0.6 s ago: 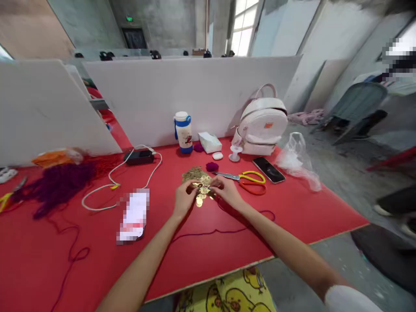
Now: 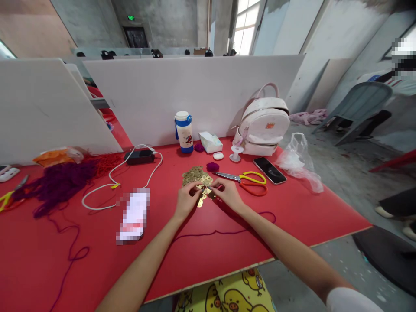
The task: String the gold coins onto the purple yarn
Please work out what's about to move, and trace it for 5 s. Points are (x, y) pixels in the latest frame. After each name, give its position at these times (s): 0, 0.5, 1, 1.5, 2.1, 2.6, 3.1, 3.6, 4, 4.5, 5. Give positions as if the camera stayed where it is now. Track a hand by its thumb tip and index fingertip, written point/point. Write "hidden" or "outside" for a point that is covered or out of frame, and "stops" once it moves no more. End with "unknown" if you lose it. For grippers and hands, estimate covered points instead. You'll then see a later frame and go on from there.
gold coin: (208, 189) (206, 190) (207, 190) (207, 189) (206, 191) (207, 190) (207, 191) (206, 192) (226, 210) (246, 213) hidden
left hand: (200, 191)/(204, 185) (202, 191)/(206, 185) (202, 189)/(205, 189) (200, 188)/(204, 185) (202, 188)/(206, 185) (201, 188)/(206, 185) (204, 190)/(208, 189) (205, 190)/(205, 194) (186, 216)/(182, 219) (175, 234)/(176, 238) (181, 231)/(182, 236)
right hand: (211, 188)/(210, 189) (210, 190)/(209, 190) (210, 189)/(209, 191) (208, 190)/(211, 193) (208, 192)/(209, 194) (210, 190)/(211, 192) (210, 190)/(211, 192) (208, 192)/(206, 192) (228, 207)/(226, 210) (249, 211)/(245, 214) (232, 217)/(224, 203)

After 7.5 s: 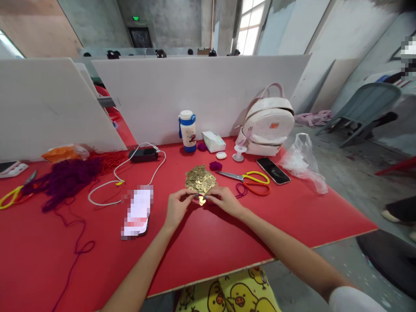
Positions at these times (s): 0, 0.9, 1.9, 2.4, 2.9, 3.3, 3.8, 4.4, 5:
purple yarn strand: (239, 190) (239, 190) (239, 191) (209, 203) (196, 204) (197, 199) (210, 215) (209, 214) (209, 212)
gold coin: (201, 197) (202, 197) (201, 199) (219, 194) (250, 189) (250, 188) (206, 188) (199, 193) (201, 194)
left hand: (196, 195)/(197, 194) (200, 196)/(200, 196) (201, 197)/(198, 198) (195, 205)/(191, 207) (150, 219)/(143, 219) (157, 209)/(153, 205) (207, 191)/(205, 190) (198, 194)/(202, 192) (201, 195)/(204, 194)
right hand: (205, 196)/(204, 201) (208, 196)/(203, 197) (203, 205)/(205, 208) (220, 192)/(216, 199) (255, 188)/(250, 188) (250, 185)/(248, 186) (208, 185)/(206, 185) (215, 193)/(211, 191) (216, 192)/(209, 187)

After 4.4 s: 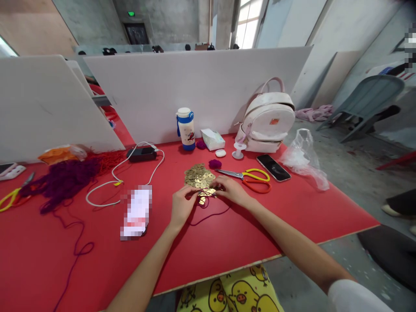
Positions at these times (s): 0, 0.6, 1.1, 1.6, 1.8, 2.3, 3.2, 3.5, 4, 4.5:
purple yarn strand: (209, 213) (209, 211) (209, 211) (208, 213) (207, 212) (208, 214) (212, 198) (211, 182) (217, 177) (212, 201)
gold coin: hidden hidden (213, 185) (212, 188) (210, 191) (210, 196) hidden hidden (208, 194) (200, 187)
left hand: (198, 193)/(201, 191) (201, 194)/(204, 193) (200, 194)/(204, 192) (200, 194)/(204, 193) (199, 194)/(204, 193) (202, 195)/(207, 197) (200, 190)/(197, 176) (203, 192)/(200, 177) (207, 196)/(209, 192) (198, 188)/(198, 185)
right hand: (215, 192)/(211, 190) (215, 190)/(209, 185) (215, 184)/(213, 186) (214, 188)/(209, 189) (213, 189)/(208, 189) (210, 195)/(206, 192) (246, 146)/(240, 154) (257, 134)/(246, 145) (280, 116)/(269, 114) (240, 150)/(241, 143)

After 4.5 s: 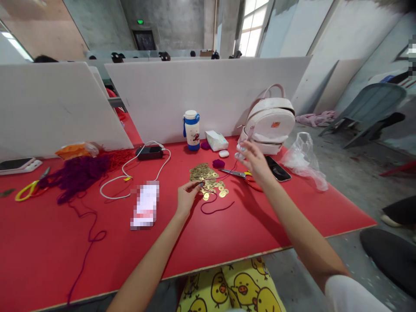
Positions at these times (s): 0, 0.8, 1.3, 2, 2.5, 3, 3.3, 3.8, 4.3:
purple yarn strand: (216, 196) (229, 177) (230, 188) (212, 199) (211, 197) (212, 199) stops
left hand: (203, 184)/(202, 182) (201, 186)/(202, 183) (201, 185)/(201, 181) (208, 189)/(206, 186) (207, 187)/(202, 190) (208, 187)/(204, 187) (209, 188)/(206, 188) (210, 190)/(206, 190) (211, 191)/(206, 192)
right hand: (243, 148)/(244, 143) (283, 157)/(283, 176) (245, 171)/(237, 161) (216, 177)/(216, 182) (216, 181)/(217, 187) (215, 184)/(213, 185) (214, 188)/(208, 185) (215, 183)/(214, 184) (215, 183)/(216, 183)

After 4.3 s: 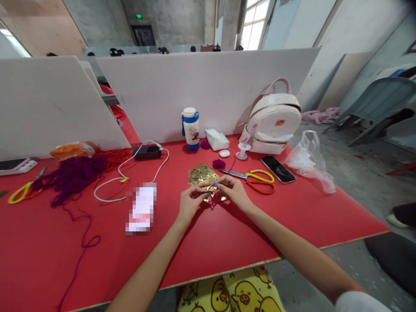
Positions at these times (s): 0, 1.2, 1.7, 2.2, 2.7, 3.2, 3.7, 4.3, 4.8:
purple yarn strand: (213, 203) (213, 204) (213, 203) (212, 205) (212, 204) (211, 203) (212, 202) (221, 182) (224, 180)
left hand: (210, 194)/(206, 194) (210, 195)/(208, 193) (208, 191)/(205, 187) (208, 191)/(205, 186) (209, 192)/(204, 188) (209, 194)/(203, 188) (210, 196)/(205, 189) (206, 192)/(202, 187) (207, 192)/(200, 185)
right hand: (215, 186)/(216, 185) (214, 189)/(211, 189) (216, 187)/(213, 188) (215, 187)/(213, 189) (213, 189)/(211, 190) (209, 195)/(207, 191) (212, 189)/(210, 191) (246, 162)/(247, 166) (264, 156)/(260, 153)

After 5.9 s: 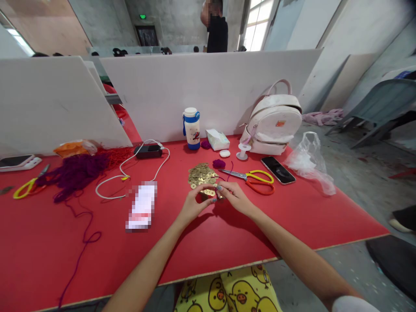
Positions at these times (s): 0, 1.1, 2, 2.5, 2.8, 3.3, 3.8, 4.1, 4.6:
purple yarn strand: (216, 195) (213, 198) (212, 196) (211, 186) (212, 185) (211, 194) (210, 198) stops
left hand: (216, 199)/(215, 189) (209, 189)/(209, 200) (206, 189)/(207, 183) (203, 186)/(203, 183) (204, 189)/(206, 185) (205, 188)/(204, 186) (208, 193)/(209, 189) (206, 194)/(207, 186) (207, 193)/(206, 190)
right hand: (218, 187)/(220, 199) (219, 182)/(223, 192) (218, 184)/(223, 194) (219, 183)/(224, 193) (221, 178)/(219, 185) (218, 182)/(211, 182) (213, 191)/(210, 193) (213, 191)/(213, 194) (216, 194)/(214, 193)

